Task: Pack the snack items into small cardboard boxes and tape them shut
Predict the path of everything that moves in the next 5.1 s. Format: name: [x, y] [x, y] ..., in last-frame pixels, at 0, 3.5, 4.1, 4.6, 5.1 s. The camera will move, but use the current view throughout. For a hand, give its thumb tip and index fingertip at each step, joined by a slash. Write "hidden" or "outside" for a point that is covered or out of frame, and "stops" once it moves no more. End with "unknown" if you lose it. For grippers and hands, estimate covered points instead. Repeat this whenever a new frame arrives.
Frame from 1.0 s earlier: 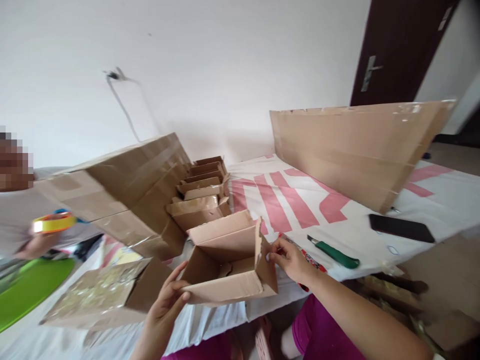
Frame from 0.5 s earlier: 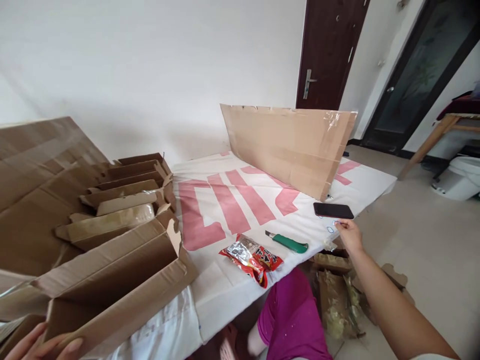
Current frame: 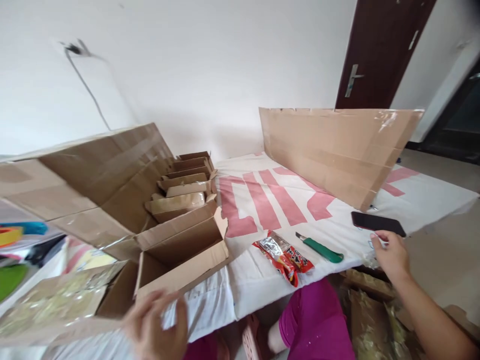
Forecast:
red snack packet: [283, 256] [240, 276] [194, 239] stops
small taped cardboard box with purple packet inside: [67, 300] [67, 300] [67, 300] [67, 300] [149, 279]
small white paper label: [375, 241] hidden hidden hidden [367, 266]
scrap of clear tape: [371, 254] hidden hidden hidden [369, 269]
left hand: [195, 301]/[195, 296] [234, 287]/[236, 263] [223, 271]/[224, 260] [79, 305]/[70, 303] unknown
right hand: [368, 236]/[371, 235] [247, 268]/[246, 267] [247, 272]/[249, 271] [249, 276]/[249, 274] [245, 291]/[246, 255]

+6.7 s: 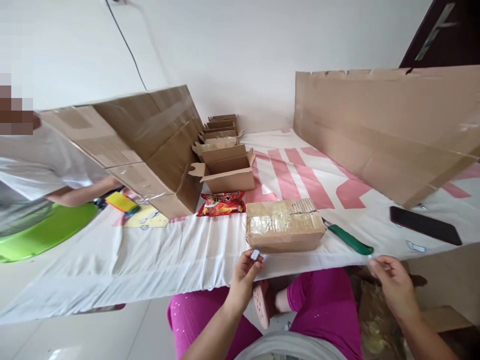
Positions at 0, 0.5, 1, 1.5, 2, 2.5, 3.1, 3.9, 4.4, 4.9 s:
green utility knife: [349, 238] [349, 238] [349, 238] [349, 238] [349, 238] [349, 238] [342, 236] [270, 213] [333, 202] [301, 211]
small white paper label: [257, 256] [281, 286] [290, 281] [301, 294] [429, 249] [426, 251] [429, 256] stops
left hand: [259, 261]/[258, 255] [277, 292]/[274, 285] [290, 292]/[290, 281] [296, 311]/[297, 287] [289, 303]/[288, 291] unknown

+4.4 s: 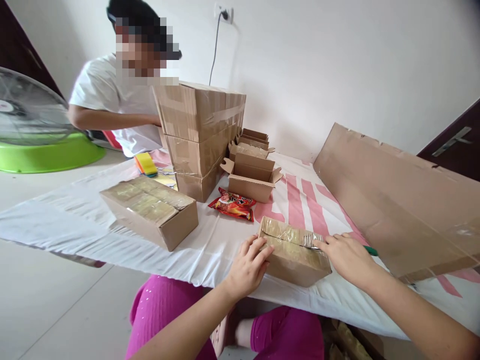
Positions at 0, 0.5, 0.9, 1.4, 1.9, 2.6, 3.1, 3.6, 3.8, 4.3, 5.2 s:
small taped cardboard box with purple packet inside: [294, 252] [289, 253] [294, 251] [295, 254] [296, 254] [270, 244] [292, 256] [295, 256] [287, 254] stops
green utility knife: [353, 247] [326, 244] [350, 256] [337, 286] [343, 293] stops
left hand: [263, 261]/[272, 248] [263, 261]/[272, 249] [263, 261]/[272, 249] [260, 271]/[269, 264] [253, 259]/[251, 244] [227, 241]/[243, 233] [260, 247]/[259, 231] [271, 243]/[268, 240] stops
right hand: [332, 247]/[314, 245] [306, 242]/[291, 234] [347, 255]/[330, 245] [331, 276]/[328, 273] [318, 278]/[319, 285] [313, 277]/[309, 264] [333, 279]/[332, 265] [319, 270]/[324, 255] [297, 257]/[296, 242] [288, 247]/[287, 240] [294, 243]/[291, 246]

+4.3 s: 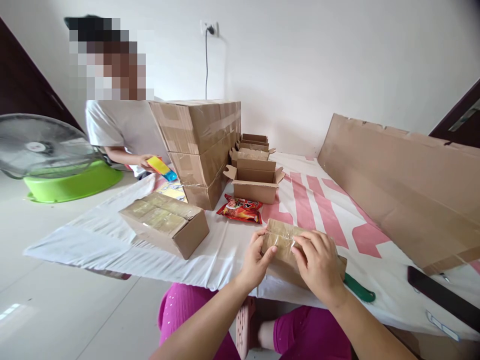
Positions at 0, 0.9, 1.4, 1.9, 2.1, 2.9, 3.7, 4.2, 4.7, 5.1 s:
left hand: [276, 246]/[276, 242] [276, 246]/[276, 242] [292, 244]/[294, 241] [291, 241]/[294, 243] [292, 240]/[294, 242] [292, 242]/[295, 244] [289, 239]/[294, 243] [287, 277]/[296, 271] [282, 255]/[284, 252] [288, 246]/[292, 228]
right hand: [295, 246]/[293, 238] [300, 240]/[299, 244] [303, 242]/[297, 242] [305, 246]/[300, 245] [308, 252]/[302, 259] [305, 237]/[301, 242] [305, 234]/[302, 238] [320, 223]/[319, 227] [319, 230]/[317, 233] [319, 235]/[314, 233]

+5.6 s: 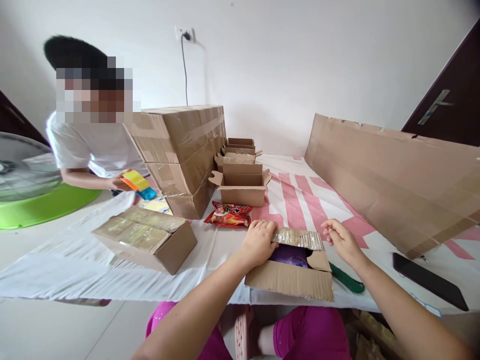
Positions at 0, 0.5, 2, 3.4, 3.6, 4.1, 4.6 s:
green utility knife: [346, 279] [337, 263] [308, 217] [311, 230] [308, 235] [301, 239] [301, 239]
right hand: [328, 228]/[322, 229] [334, 264]/[336, 263] [290, 220]/[298, 228] [295, 228]/[303, 236] [293, 229]/[302, 237] [287, 229]/[295, 243] [296, 240]/[287, 235]

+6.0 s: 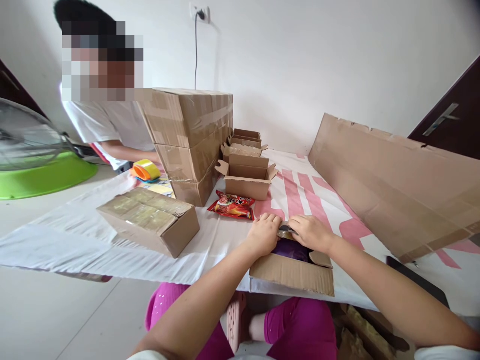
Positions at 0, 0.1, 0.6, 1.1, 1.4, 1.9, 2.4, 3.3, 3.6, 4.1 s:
green utility knife: [304, 233] [305, 232] [331, 235] [329, 231] [327, 232] [328, 223] [324, 222] [327, 235] [327, 233] [327, 237]
right hand: [293, 231]/[289, 231] [292, 229]/[290, 230] [315, 223]/[310, 219] [313, 232]/[307, 228] [310, 239]/[303, 236] [307, 224]/[304, 224] [308, 227]/[303, 227] [311, 237]/[304, 234] [311, 233]/[305, 230] [306, 241]/[301, 239]

